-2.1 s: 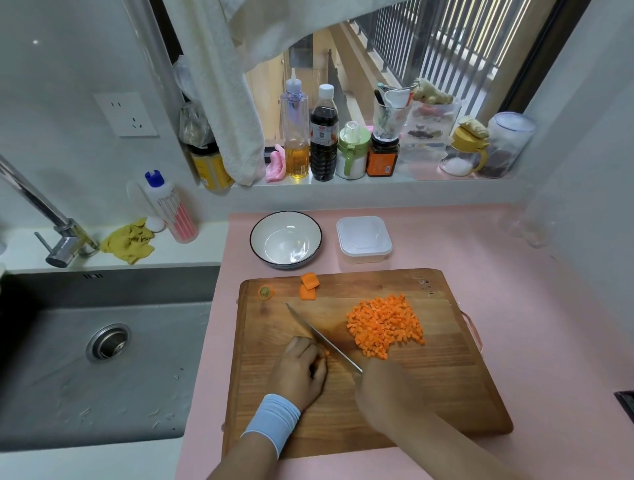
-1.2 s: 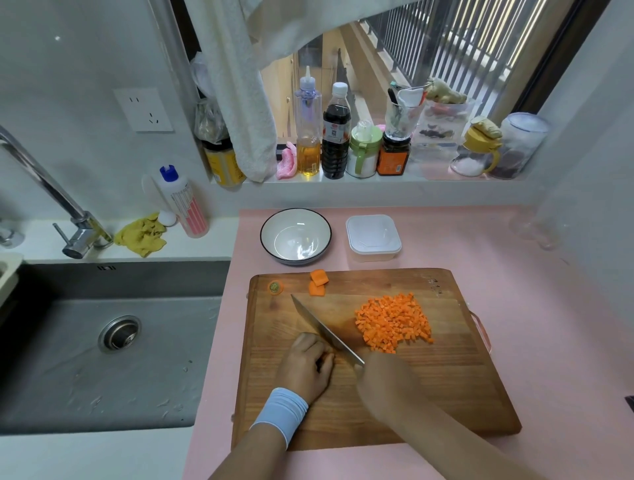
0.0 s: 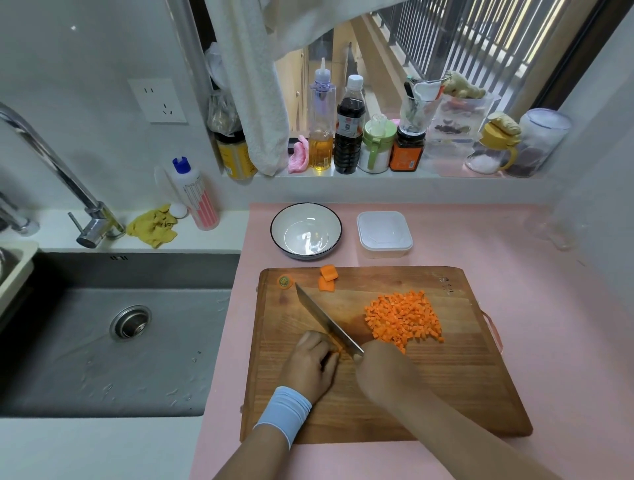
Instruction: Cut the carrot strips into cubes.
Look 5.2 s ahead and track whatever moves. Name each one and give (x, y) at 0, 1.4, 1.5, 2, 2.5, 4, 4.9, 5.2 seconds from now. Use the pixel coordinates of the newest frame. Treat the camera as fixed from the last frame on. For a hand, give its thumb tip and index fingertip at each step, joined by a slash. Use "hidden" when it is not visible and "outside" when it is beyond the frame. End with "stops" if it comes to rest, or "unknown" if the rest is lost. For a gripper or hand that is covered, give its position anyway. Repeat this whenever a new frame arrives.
kitchen knife with dark handle: (331, 325) (328, 328) (328, 328) (334, 338) (330, 327) (393, 355) (376, 319) (373, 300)
bunch of carrot strips: (337, 348) (335, 347) (335, 347) (335, 345) (334, 350) (381, 327) (372, 347) (367, 335)
left hand: (336, 353)/(335, 354) (332, 353)/(332, 357) (333, 353)/(332, 357) (334, 355)/(334, 356) (333, 356)/(334, 351) (360, 324)/(387, 327) (369, 350)/(366, 346) (320, 298)/(327, 292)
right hand: (360, 358)/(360, 368) (359, 362)/(358, 371) (359, 362)/(359, 372) (361, 366)/(369, 376) (355, 357)/(363, 375) (451, 351)/(428, 346) (403, 347)/(404, 362) (395, 332)/(398, 354)

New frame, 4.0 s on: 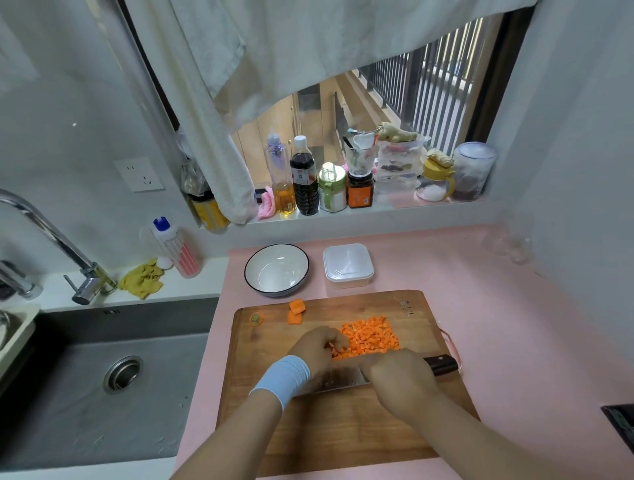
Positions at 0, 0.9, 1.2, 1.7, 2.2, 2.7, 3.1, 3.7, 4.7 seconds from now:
kitchen knife with dark handle: (342, 377) (327, 345) (323, 328) (320, 317) (297, 342) (293, 360) (283, 366) (291, 360) (284, 363)
bunch of carrot strips: (337, 352) (334, 374) (329, 362) (329, 362) hidden hidden hidden hidden hidden
thick carrot slab: (297, 306) (297, 306) (297, 306) (302, 314) (289, 362) (291, 367) (294, 365) (296, 370) (294, 374)
left hand: (316, 352)/(342, 352) (330, 376)/(326, 373) (284, 331)/(292, 325) (297, 317)/(300, 315) (285, 359)/(280, 349) (283, 375)/(286, 370) (291, 372)/(295, 369) (291, 373)/(291, 374) (290, 376)/(289, 376)
right hand: (392, 368)/(375, 366) (352, 368)/(354, 383) (344, 356)/(347, 376) (334, 343)/(334, 362) (315, 370)/(314, 389) (315, 383)/(313, 389) (303, 387)/(303, 385) (311, 391)/(309, 398) (301, 388)/(306, 401)

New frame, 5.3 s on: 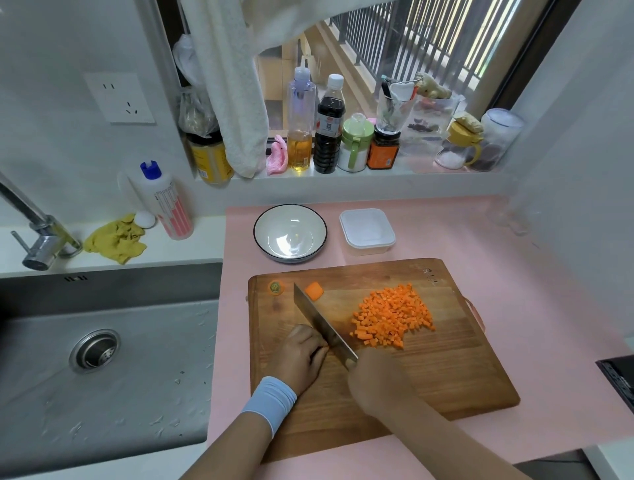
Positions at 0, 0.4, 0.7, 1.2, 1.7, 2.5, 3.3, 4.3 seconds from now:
kitchen knife with dark handle: (326, 328) (324, 330) (325, 335) (324, 331) (319, 324) (320, 330) (331, 319) (328, 343)
thick carrot slab: (328, 346) (325, 343) (325, 346) (324, 347) (320, 346) (321, 346) (322, 334) (328, 328)
left hand: (326, 348)/(326, 347) (322, 345)/(319, 349) (321, 348)/(321, 350) (322, 346)/(322, 348) (318, 348)/(318, 351) (318, 347)/(318, 350) (319, 345)/(319, 347) (300, 296)/(314, 293)
right hand: (350, 354)/(351, 367) (350, 356)/(349, 370) (353, 362)/(353, 373) (346, 358)/(348, 372) (342, 350)/(340, 367) (343, 359)/(346, 372) (352, 345)/(354, 367) (391, 364)/(355, 339)

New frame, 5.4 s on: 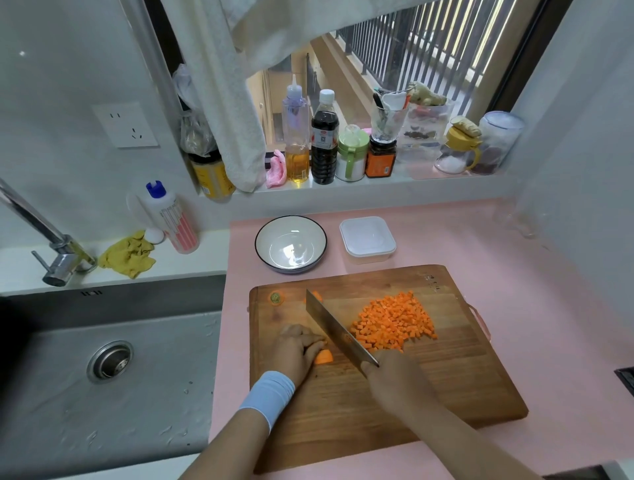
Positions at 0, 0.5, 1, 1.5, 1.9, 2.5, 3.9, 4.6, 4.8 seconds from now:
kitchen knife with dark handle: (341, 335) (341, 335) (340, 337) (340, 340) (339, 337) (339, 347) (331, 349) (321, 336) (321, 338)
left hand: (323, 340)/(325, 337) (324, 354)/(318, 336) (311, 350)/(320, 341) (331, 371)/(331, 365) (331, 370)/(329, 368) (330, 369)/(329, 367) (330, 368)/(329, 366) (326, 371)/(326, 368) (325, 371)/(326, 371)
right hand: (365, 359)/(368, 376) (365, 362)/(370, 383) (365, 365)/(363, 380) (364, 367)/(367, 382) (361, 367)/(359, 377) (363, 374)/(361, 385) (356, 375)/(359, 384) (344, 366)/(344, 379) (344, 366)/(344, 381)

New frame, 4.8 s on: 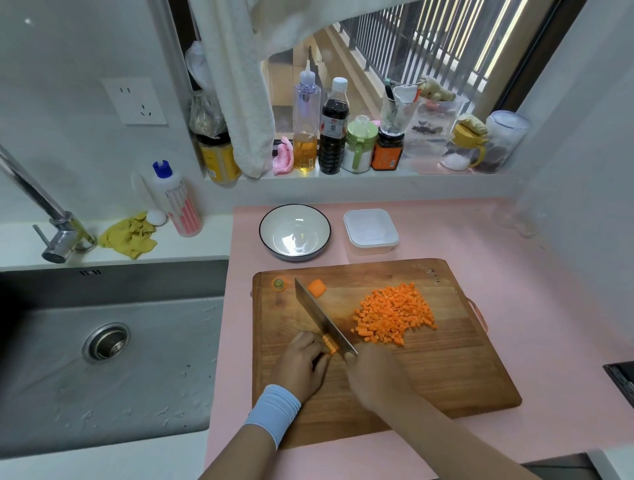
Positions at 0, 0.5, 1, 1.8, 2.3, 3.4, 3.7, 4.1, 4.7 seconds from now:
kitchen knife with dark handle: (327, 323) (329, 335) (321, 319) (379, 299) (388, 323) (372, 296) (356, 301) (348, 308) (338, 343)
thick carrot slab: (330, 343) (328, 351) (324, 349) (359, 339) (359, 339) (359, 339) (359, 339) (359, 339) hidden
thick carrot slab: (317, 287) (317, 287) (317, 287) (317, 287) (317, 287) (320, 283) (326, 310) (325, 333) (338, 351)
left hand: (328, 356)/(329, 355) (328, 354)/(329, 354) (325, 354)/(324, 342) (333, 330)/(334, 317) (308, 300)/(324, 294) (312, 296)/(324, 282) (320, 317)/(322, 310) (331, 336)/(326, 324) (333, 358)/(337, 358)
right hand: (349, 350)/(348, 365) (354, 361)/(355, 373) (345, 344)/(345, 363) (406, 322)/(419, 342) (441, 327)/(427, 327) (401, 320)/(399, 337) (382, 327)/(377, 340) (371, 334)/(364, 342) (361, 357)/(357, 360)

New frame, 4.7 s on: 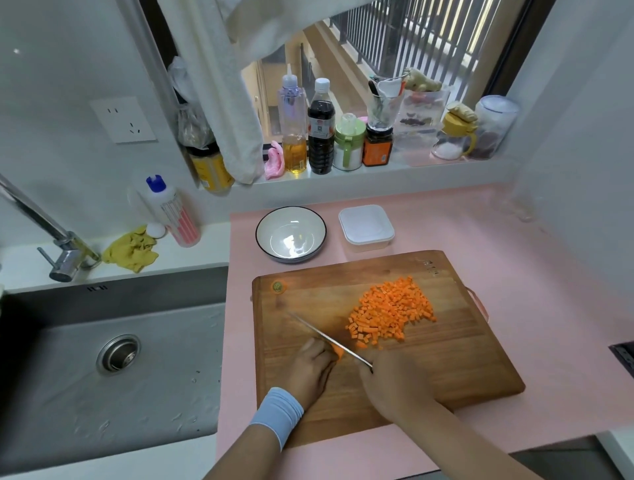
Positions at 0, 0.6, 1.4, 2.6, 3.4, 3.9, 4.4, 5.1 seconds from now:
kitchen knife with dark handle: (335, 342) (338, 342) (334, 345) (329, 343) (316, 334) (328, 343) (311, 329) (345, 333)
left hand: (333, 357)/(337, 356) (331, 357)/(335, 358) (331, 361)/(337, 357) (330, 362)/(333, 360) (329, 362)/(331, 363) (328, 362)/(331, 359) (329, 360)/(331, 358) (269, 302)/(283, 294)
right hand: (358, 355)/(356, 358) (370, 362)/(373, 369) (365, 362)/(369, 366) (358, 360)/(367, 372) (344, 355)/(355, 372) (356, 365)/(369, 382) (341, 354)/(350, 370) (399, 335)/(380, 332)

